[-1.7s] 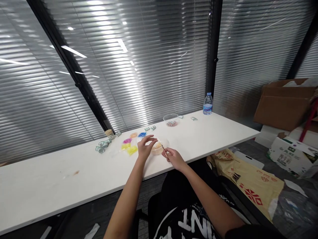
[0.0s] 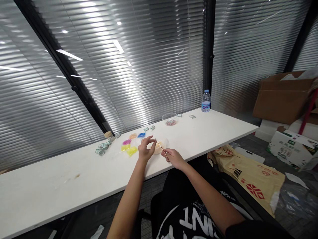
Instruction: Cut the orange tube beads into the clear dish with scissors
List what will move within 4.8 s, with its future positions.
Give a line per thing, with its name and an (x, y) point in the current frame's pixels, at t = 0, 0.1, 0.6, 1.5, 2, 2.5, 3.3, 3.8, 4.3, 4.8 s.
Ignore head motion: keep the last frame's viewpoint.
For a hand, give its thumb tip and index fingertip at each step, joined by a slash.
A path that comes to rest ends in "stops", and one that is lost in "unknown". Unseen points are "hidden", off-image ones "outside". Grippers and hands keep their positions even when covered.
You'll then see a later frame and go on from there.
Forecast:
left hand: (155, 141)/(153, 137) (155, 141)/(152, 137) (154, 143)/(152, 138) (156, 141)/(155, 139) (158, 146)/(157, 144) (161, 152)/(159, 150) (158, 147)/(155, 146) stops

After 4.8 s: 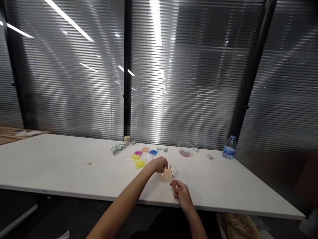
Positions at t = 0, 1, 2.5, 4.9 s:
rose-gold scissors: (173, 179) (183, 165) (179, 156) (180, 161)
left hand: (168, 171)/(167, 169) (161, 155)/(160, 153) (166, 154)/(170, 151) (167, 155)/(169, 151)
right hand: (171, 181)/(170, 187) (183, 169)/(183, 168) (184, 157)/(186, 153) (184, 161)/(187, 158)

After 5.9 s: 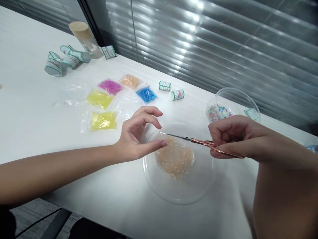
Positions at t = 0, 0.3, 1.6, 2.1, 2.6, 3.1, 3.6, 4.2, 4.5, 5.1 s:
rose-gold scissors: (198, 141) (198, 139) (198, 145) (200, 148) (208, 153) (191, 152) (189, 152) (193, 150) (200, 143) (200, 144)
left hand: (165, 145)/(160, 130) (165, 144)/(162, 129) (167, 148)/(169, 137) (167, 153)/(169, 141) (164, 154)/(168, 146) (163, 145)/(175, 131) (165, 144)/(177, 131) (163, 149)/(172, 132) (163, 147)/(167, 132) (165, 145)/(168, 136)
right hand: (210, 160)/(233, 152) (209, 155)/(230, 149) (209, 159)/(233, 151) (213, 158)/(237, 156) (224, 172)/(245, 161) (205, 163)/(226, 169) (203, 162)/(220, 170) (207, 159)/(230, 167) (214, 162)/(235, 156) (213, 161)/(232, 152)

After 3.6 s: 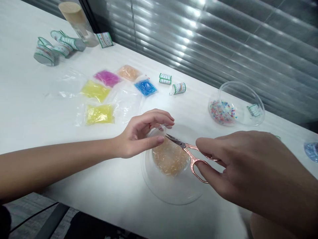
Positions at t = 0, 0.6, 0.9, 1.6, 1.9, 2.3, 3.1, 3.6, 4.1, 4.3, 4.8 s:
rose-gold scissors: (189, 149) (193, 146) (201, 140) (201, 141) (200, 141) (199, 143) (200, 151) (196, 154) (194, 156) (193, 152) (190, 155)
left hand: (164, 140)/(176, 127) (162, 145)/(172, 128) (162, 143)/(166, 128) (164, 141)/(167, 131) (164, 143)/(167, 134) (165, 146)/(167, 136) (163, 146)/(165, 143) (165, 139)/(167, 140) (164, 158)/(158, 142) (157, 194)/(153, 143) (161, 198)/(157, 143)
right hand: (203, 159)/(221, 168) (207, 156)/(231, 166) (215, 160)/(238, 154) (214, 159)/(235, 150) (212, 153)/(231, 151) (214, 157)/(235, 152) (211, 172)/(234, 162) (206, 167)/(231, 169) (209, 168)/(229, 177) (209, 162)/(228, 171) (202, 167)/(221, 171)

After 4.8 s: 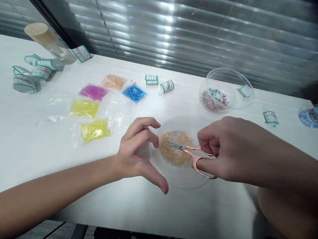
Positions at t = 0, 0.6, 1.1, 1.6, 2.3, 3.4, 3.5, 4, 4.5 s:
rose-gold scissors: (189, 151) (199, 153) (203, 151) (204, 151) (204, 152) (214, 158) (214, 158) (211, 150) (241, 164)
left hand: (169, 199)/(154, 148) (165, 162)/(162, 139) (162, 150)/(162, 142) (165, 152)/(163, 145) (165, 154)/(164, 144) (166, 159)/(166, 144) (166, 159)/(165, 145) (167, 160)/(168, 146) (212, 154)/(198, 131)
right hand: (202, 160)/(221, 161) (213, 169)/(233, 169) (219, 179)/(247, 165) (214, 170)/(242, 163) (217, 175)/(242, 161) (227, 170)/(249, 163) (227, 172)/(249, 164) (226, 164)/(254, 164) (238, 182)/(267, 198)

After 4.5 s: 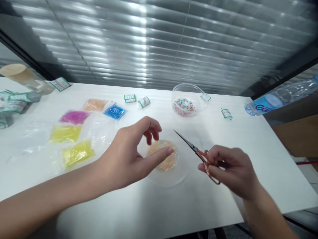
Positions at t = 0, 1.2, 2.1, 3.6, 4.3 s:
rose-gold scissors: (200, 153) (192, 176) (182, 173) (198, 180) (195, 183)
left hand: (170, 149)/(160, 135) (153, 153)/(156, 155) (148, 146)/(148, 151) (159, 163)/(161, 158) (162, 168)/(164, 164)
right hand: (199, 167)/(216, 173) (198, 189)/(206, 197) (190, 174)/(201, 182) (200, 197)/(210, 196) (191, 210)/(211, 195)

